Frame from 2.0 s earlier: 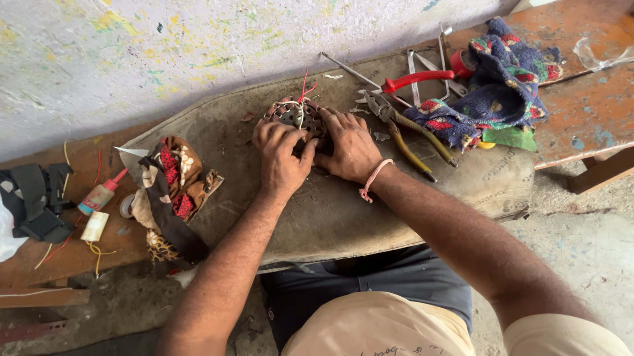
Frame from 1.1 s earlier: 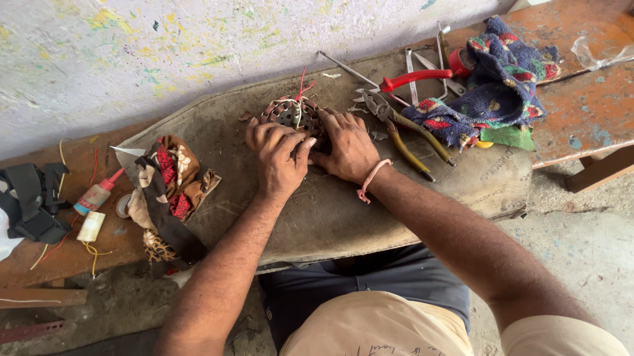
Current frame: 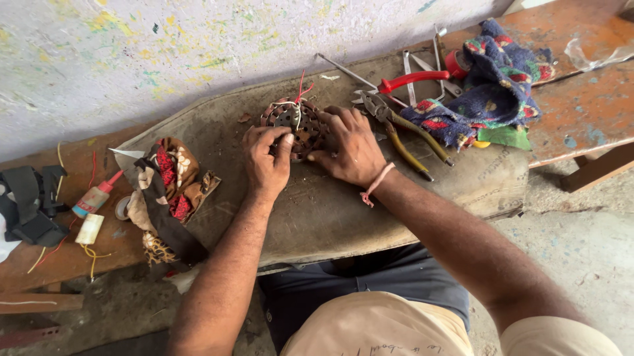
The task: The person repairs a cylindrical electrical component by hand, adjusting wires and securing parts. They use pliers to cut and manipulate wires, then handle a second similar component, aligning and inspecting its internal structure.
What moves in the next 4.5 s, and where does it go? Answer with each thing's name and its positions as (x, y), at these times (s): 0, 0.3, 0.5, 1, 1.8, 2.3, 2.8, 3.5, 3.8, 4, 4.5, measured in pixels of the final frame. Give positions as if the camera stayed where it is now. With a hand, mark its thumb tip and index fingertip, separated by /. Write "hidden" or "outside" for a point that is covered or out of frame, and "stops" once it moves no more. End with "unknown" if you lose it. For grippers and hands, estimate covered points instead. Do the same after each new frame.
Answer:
round motor stator with copper coils and wires: (293, 129) (292, 131) (292, 131) (292, 131) (292, 131) (297, 131) (293, 132) (295, 130) (287, 128) (275, 123) (279, 131)
left hand: (290, 136)/(287, 131) (286, 135)/(284, 131) (276, 130)/(277, 129) (280, 134)/(280, 131) (287, 149)/(241, 99) (305, 171)/(265, 102) (306, 170)/(264, 102) (309, 164)/(264, 97) (307, 164)/(267, 106) (299, 154)/(251, 108) (294, 158)/(231, 102)
right hand: (313, 158)/(321, 112) (385, 110)/(385, 84) (424, 87)/(419, 77) (356, 112)/(355, 99) (358, 116)/(363, 108) (318, 162)/(309, 134) (318, 168)/(307, 152) (354, 119)/(358, 102) (351, 120)/(356, 105) (353, 119)/(358, 105) (320, 156)/(313, 120)

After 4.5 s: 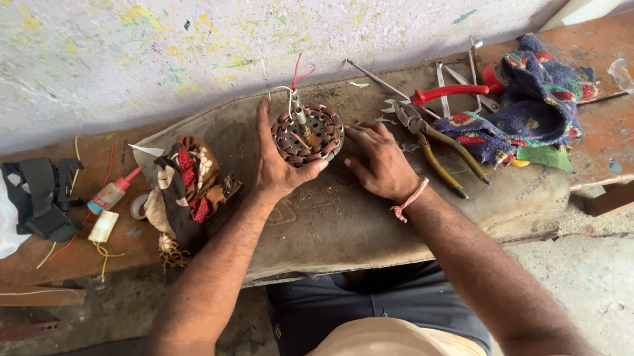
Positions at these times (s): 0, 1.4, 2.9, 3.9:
round motor stator with copper coils and wires: (308, 135) (315, 144) (318, 142) (321, 143)
left hand: (324, 165)/(263, 103) (331, 190)/(289, 107) (332, 178)/(287, 105) (332, 183)/(295, 109)
right hand: (349, 164)/(346, 127) (350, 173)/(341, 156) (367, 150)/(366, 119) (366, 154)/(367, 148)

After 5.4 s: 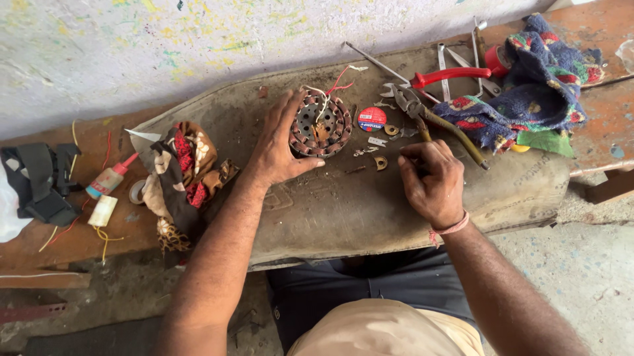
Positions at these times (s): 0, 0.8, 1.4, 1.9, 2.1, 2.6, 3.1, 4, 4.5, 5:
red-handled pliers: (428, 80) (428, 80) (428, 80) (428, 80) (428, 80) (428, 80) (428, 80) (440, 69) (566, 15) (419, 121)
left hand: (321, 164)/(297, 93) (314, 127)/(312, 128) (305, 145)/(302, 137) (303, 147)/(301, 140) (302, 146)/(300, 141) (297, 142)/(296, 136) stops
right hand: (405, 158)/(407, 153) (402, 159)/(406, 155) (319, 150)/(308, 130) (317, 148)/(313, 135) (318, 147)/(317, 134) (400, 89)/(417, 69) (434, 104)/(445, 95) (461, 67)/(466, 64) (548, 40)/(552, 28) (404, 160)/(400, 134)

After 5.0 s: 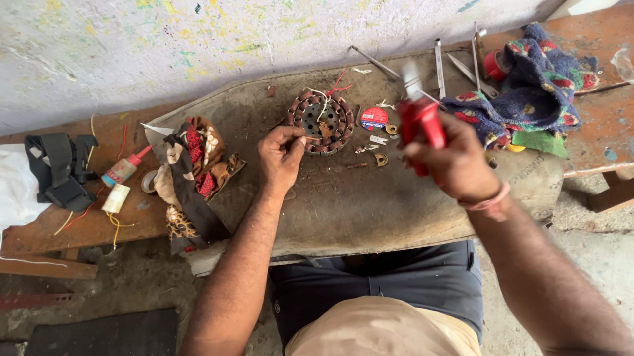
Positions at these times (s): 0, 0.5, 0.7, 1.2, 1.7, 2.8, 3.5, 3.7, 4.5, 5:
red-handled pliers: (420, 114) (358, 147) (356, 147) (354, 148) (354, 147) (351, 147) stops
right hand: (407, 153)/(403, 129) (380, 165)/(372, 144) (376, 164)/(371, 142) (374, 164)/(370, 145) (374, 162)/(371, 146) (375, 165)/(368, 146) (374, 166)/(361, 148) (375, 165)/(361, 147) (368, 162)/(361, 148) (366, 163)/(360, 149)

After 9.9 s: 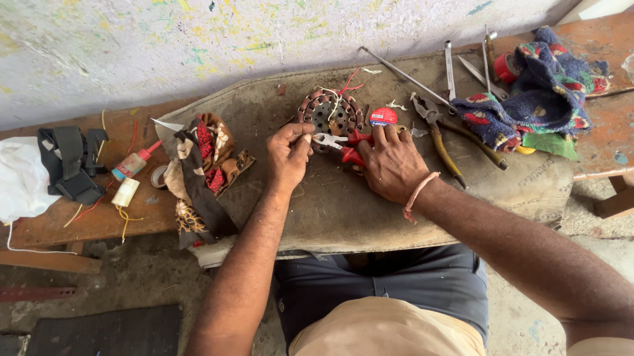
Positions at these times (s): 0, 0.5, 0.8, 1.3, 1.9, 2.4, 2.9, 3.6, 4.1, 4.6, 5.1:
red-handled pliers: (354, 147) (356, 149) (355, 148) (353, 147) (352, 149) (356, 142) (442, 97) (431, 101) stops
left hand: (308, 136)/(311, 130) (309, 135)/(312, 129) (308, 135)/(312, 128) (310, 140)/(311, 124) (314, 139)/(309, 121) (313, 140)/(309, 121) (312, 138)/(305, 117) (313, 134)/(298, 106) (315, 135)/(301, 106) (313, 135)/(291, 102) (315, 136)/(288, 99)
right hand: (364, 166)/(369, 149) (366, 168)/(363, 143) (366, 165)/(361, 136) (357, 167)/(368, 148) (352, 169)/(363, 146) (354, 164)/(360, 130) (425, 123)/(448, 105) (325, 140)/(327, 131) (323, 140)/(325, 133) (323, 140)/(325, 132) (329, 142)/(318, 130)

